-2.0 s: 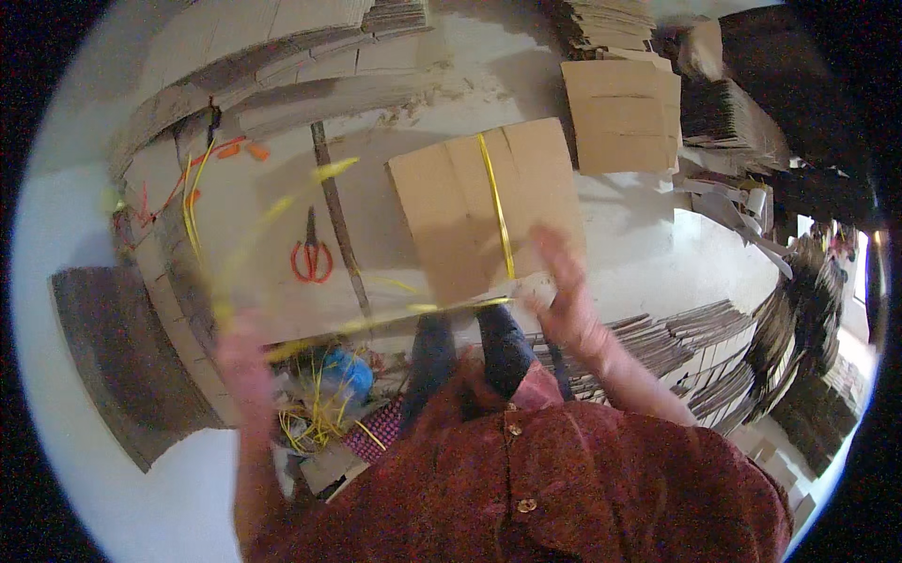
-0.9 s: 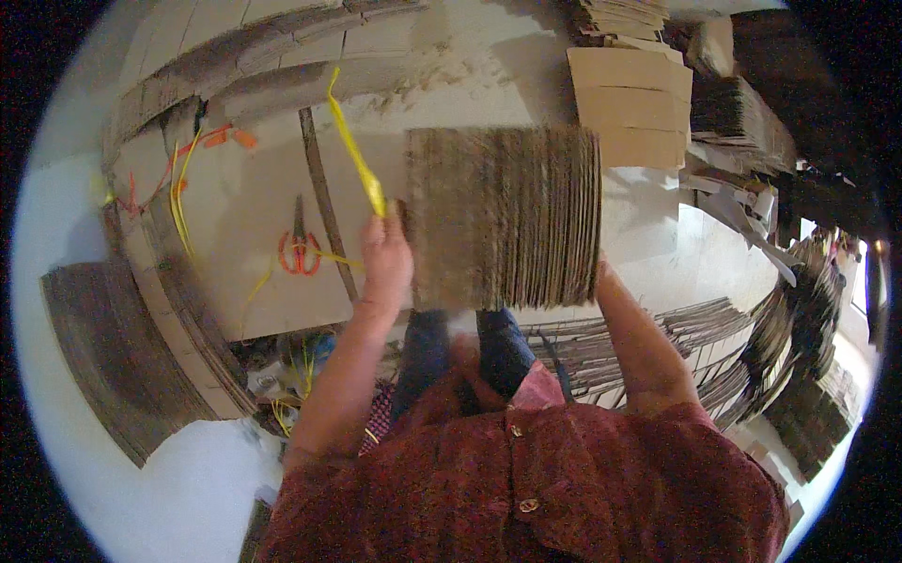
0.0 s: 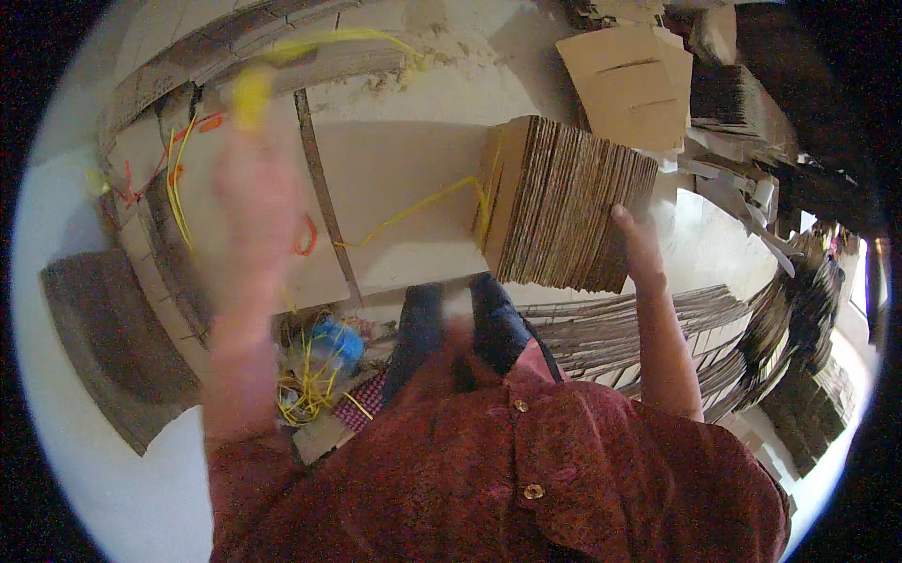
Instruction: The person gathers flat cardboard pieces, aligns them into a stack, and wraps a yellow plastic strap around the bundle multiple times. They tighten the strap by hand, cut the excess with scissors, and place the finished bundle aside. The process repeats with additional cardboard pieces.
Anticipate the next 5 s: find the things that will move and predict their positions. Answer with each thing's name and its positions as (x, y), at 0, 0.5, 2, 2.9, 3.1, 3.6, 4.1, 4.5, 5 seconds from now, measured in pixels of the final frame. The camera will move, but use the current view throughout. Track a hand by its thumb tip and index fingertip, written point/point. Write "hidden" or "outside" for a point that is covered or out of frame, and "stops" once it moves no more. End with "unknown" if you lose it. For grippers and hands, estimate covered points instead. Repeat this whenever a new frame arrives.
stack of flat cardboard pieces: (567, 205) (567, 203) (432, 203) (377, 149) (385, 147) (457, 116) (466, 119) (435, 173) (332, 190)
yellow plastic strap: (257, 91) (463, 119) (367, 190) (367, 190) (367, 190) (473, 116) (481, 94) (426, 128) (367, 109)
left hand: (272, 124)/(263, 121) (442, 135)/(441, 113) (508, 280)/(406, 222) (412, 223)/(372, 172) (477, 140)/(466, 90) (480, 150)/(463, 117) (487, 157)/(475, 118) (470, 191)/(461, 144) (371, 230)/(314, 208)
right hand: (617, 207)/(612, 199) (618, 207)/(614, 200) (571, 190)/(588, 147) (426, 125)/(432, 97) (502, 84)/(476, 81) (493, 104)/(489, 104) (481, 114)/(483, 109) (456, 157)/(456, 164) (450, 134)/(441, 136)

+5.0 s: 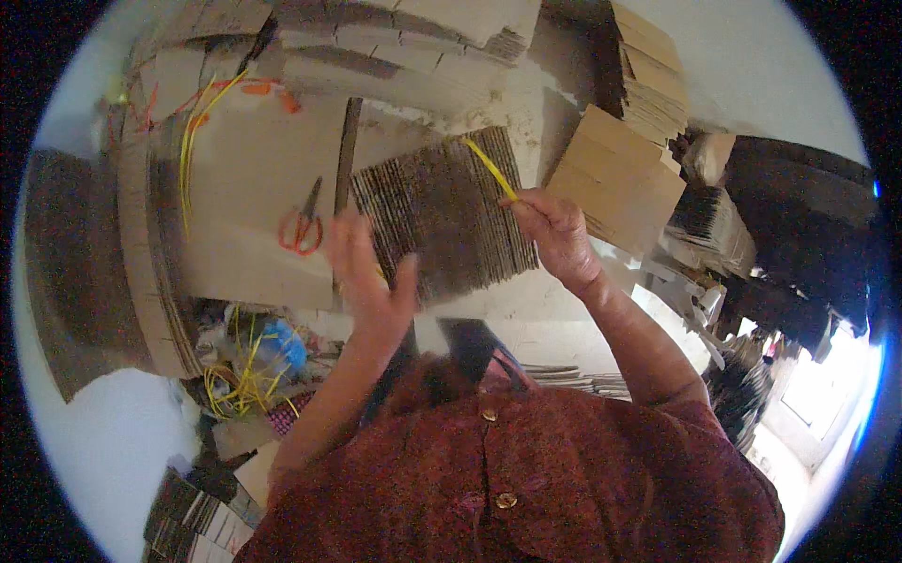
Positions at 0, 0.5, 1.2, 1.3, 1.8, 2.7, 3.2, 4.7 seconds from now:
stack of flat cardboard pieces: (443, 218) (466, 211) (468, 195) stops
yellow plastic strap: (496, 172) (424, 184) (362, 268) (361, 264) (387, 223) (361, 234) (382, 200) (397, 243)
left hand: (421, 255)/(380, 219) (437, 248)/(395, 218) (444, 247)/(423, 220) (441, 254)/(424, 228) (374, 243)/(360, 228) (407, 229)/(417, 228) (424, 242)/(413, 240) (383, 225)/(390, 224)
right hand: (516, 205)/(505, 202) (491, 192)/(486, 195) (423, 255)/(413, 250) (422, 256)/(408, 252) (423, 237)/(416, 236) (411, 228)/(402, 226) (413, 212)/(402, 202) (400, 215)/(389, 212)

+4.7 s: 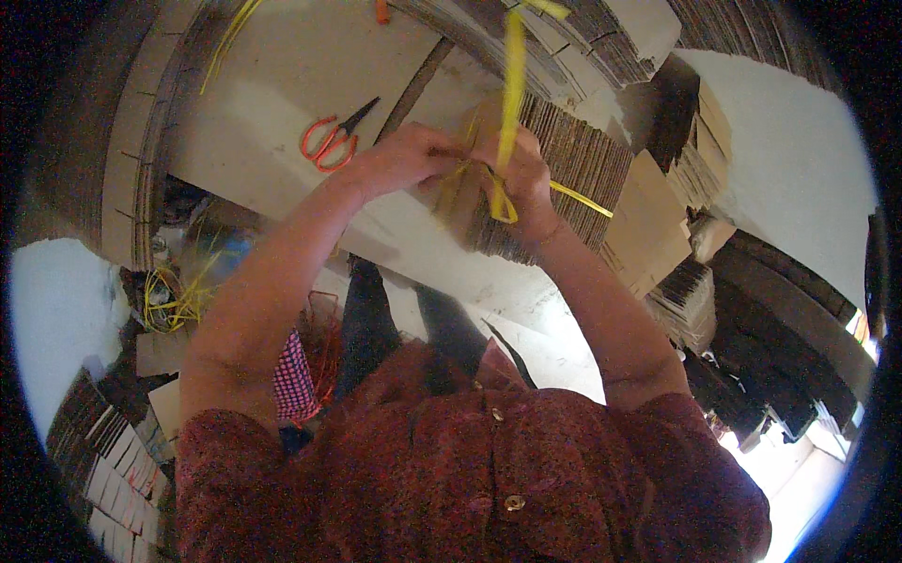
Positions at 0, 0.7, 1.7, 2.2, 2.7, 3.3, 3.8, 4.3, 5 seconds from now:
stack of flat cardboard pieces: (538, 180) (538, 180) (538, 180) (524, 187) (520, 211) (543, 210) (547, 220) (542, 242) (539, 248)
yellow plastic strap: (496, 190) (513, 159) (519, 153) (545, 200) (497, 190) (530, 188) (531, 204) (529, 220) (563, 191)
left hand: (454, 170)/(456, 173) (456, 118)/(459, 136) (495, 132)/(480, 138) (442, 128)/(431, 125) (452, 126)/(447, 128) (484, 176)/(469, 166) (490, 118)/(493, 135) (499, 177)/(485, 160) (503, 157)/(498, 164)
right hand: (480, 167)/(475, 159) (561, 138)/(537, 159) (574, 129)/(561, 167) (552, 135)/(540, 173) (566, 193)/(551, 217) (594, 193)/(571, 220) (591, 198)/(575, 233) (571, 227)/(578, 238) (577, 215)/(578, 223)

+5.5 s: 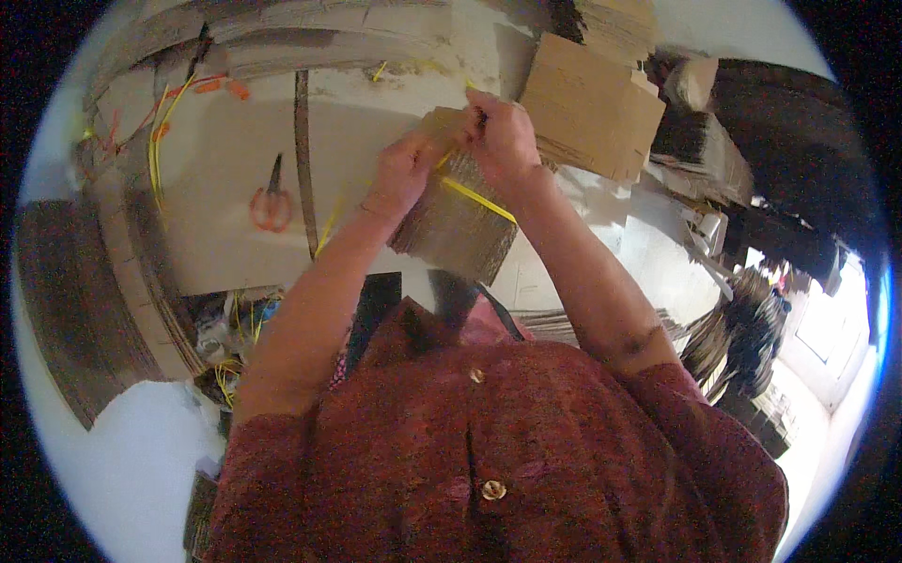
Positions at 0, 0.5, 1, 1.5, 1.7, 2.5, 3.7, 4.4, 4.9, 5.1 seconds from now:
stack of flat cardboard pieces: (462, 197) (470, 198) (475, 195) (464, 186) (465, 188) (461, 181) (450, 198) (439, 189) stops
yellow plastic strap: (465, 191) (454, 195) (454, 193) (448, 190) (444, 188) (432, 180) (441, 184) (391, 168) (393, 148) (400, 150)
left hand: (433, 141)/(431, 144) (418, 145)/(411, 161) (408, 141)/(403, 168) (393, 149)/(393, 172) (414, 160)/(408, 169) (396, 171)/(376, 160) (428, 157)/(419, 151) (380, 170)/(374, 174) (373, 180)/(369, 172) (399, 175)/(396, 167)
right hand: (465, 88)/(474, 119) (582, 118)/(649, 85) (524, 200)/(515, 190) (503, 178)/(513, 162) (482, 170)/(499, 140) (441, 148)/(433, 166) (395, 114)/(395, 122) (412, 178)/(409, 173) stops

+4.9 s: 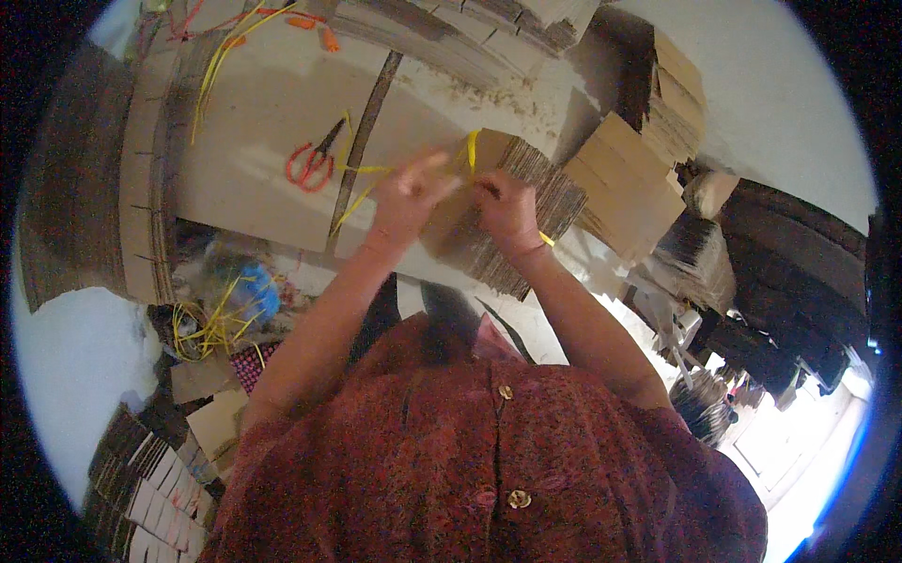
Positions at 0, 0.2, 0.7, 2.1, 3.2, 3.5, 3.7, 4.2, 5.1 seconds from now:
stack of flat cardboard pieces: (505, 211) (506, 211) (502, 210) (502, 210) (486, 255) (484, 247) (503, 213) (529, 191) (541, 190)
yellow plastic strap: (472, 158) (476, 163) (484, 181) (470, 187) (463, 251) (465, 241) (484, 204) (522, 189) (546, 207)
left hand: (449, 178)/(442, 170) (470, 183)/(465, 175) (470, 190)/(471, 183) (427, 161)/(429, 156) (396, 214)/(405, 216) (405, 227)/(436, 235) (412, 189)/(447, 200) (514, 231)/(527, 194) (547, 229)/(551, 208)
right hand: (475, 193)/(475, 185) (475, 191)/(475, 183) (485, 194)/(491, 173) (499, 214)/(503, 207) (559, 244)/(535, 239) (548, 257)/(512, 247) (564, 224)/(529, 222) (528, 225)/(560, 210) (527, 225)/(554, 212)

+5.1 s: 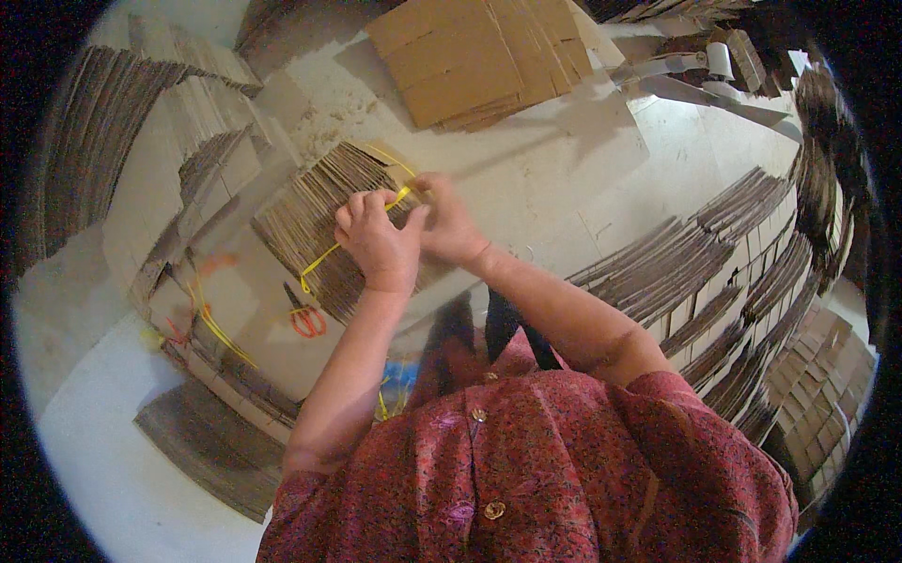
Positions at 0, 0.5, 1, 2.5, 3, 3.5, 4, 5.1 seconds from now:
stack of flat cardboard pieces: (342, 228) (340, 229) (339, 230) (339, 246) (325, 252) (322, 252) (322, 253) (330, 248)
yellow plastic strap: (397, 197) (332, 249) (332, 249) (321, 255) (319, 256) (319, 259) (333, 270) (327, 269)
left hand: (420, 210)/(394, 199) (416, 210)/(396, 199) (414, 206)/(398, 195) (345, 300)/(314, 254) (341, 280)/(314, 254) (336, 281)/(318, 258) (343, 280)/(327, 263) (308, 264)/(316, 265)
right hand: (408, 226)/(417, 181) (407, 219)/(411, 186) (410, 215)/(415, 186) (354, 271)/(315, 228) (353, 283)/(319, 255) (350, 281)/(316, 252) (355, 285)/(329, 265) (352, 270)/(331, 262)

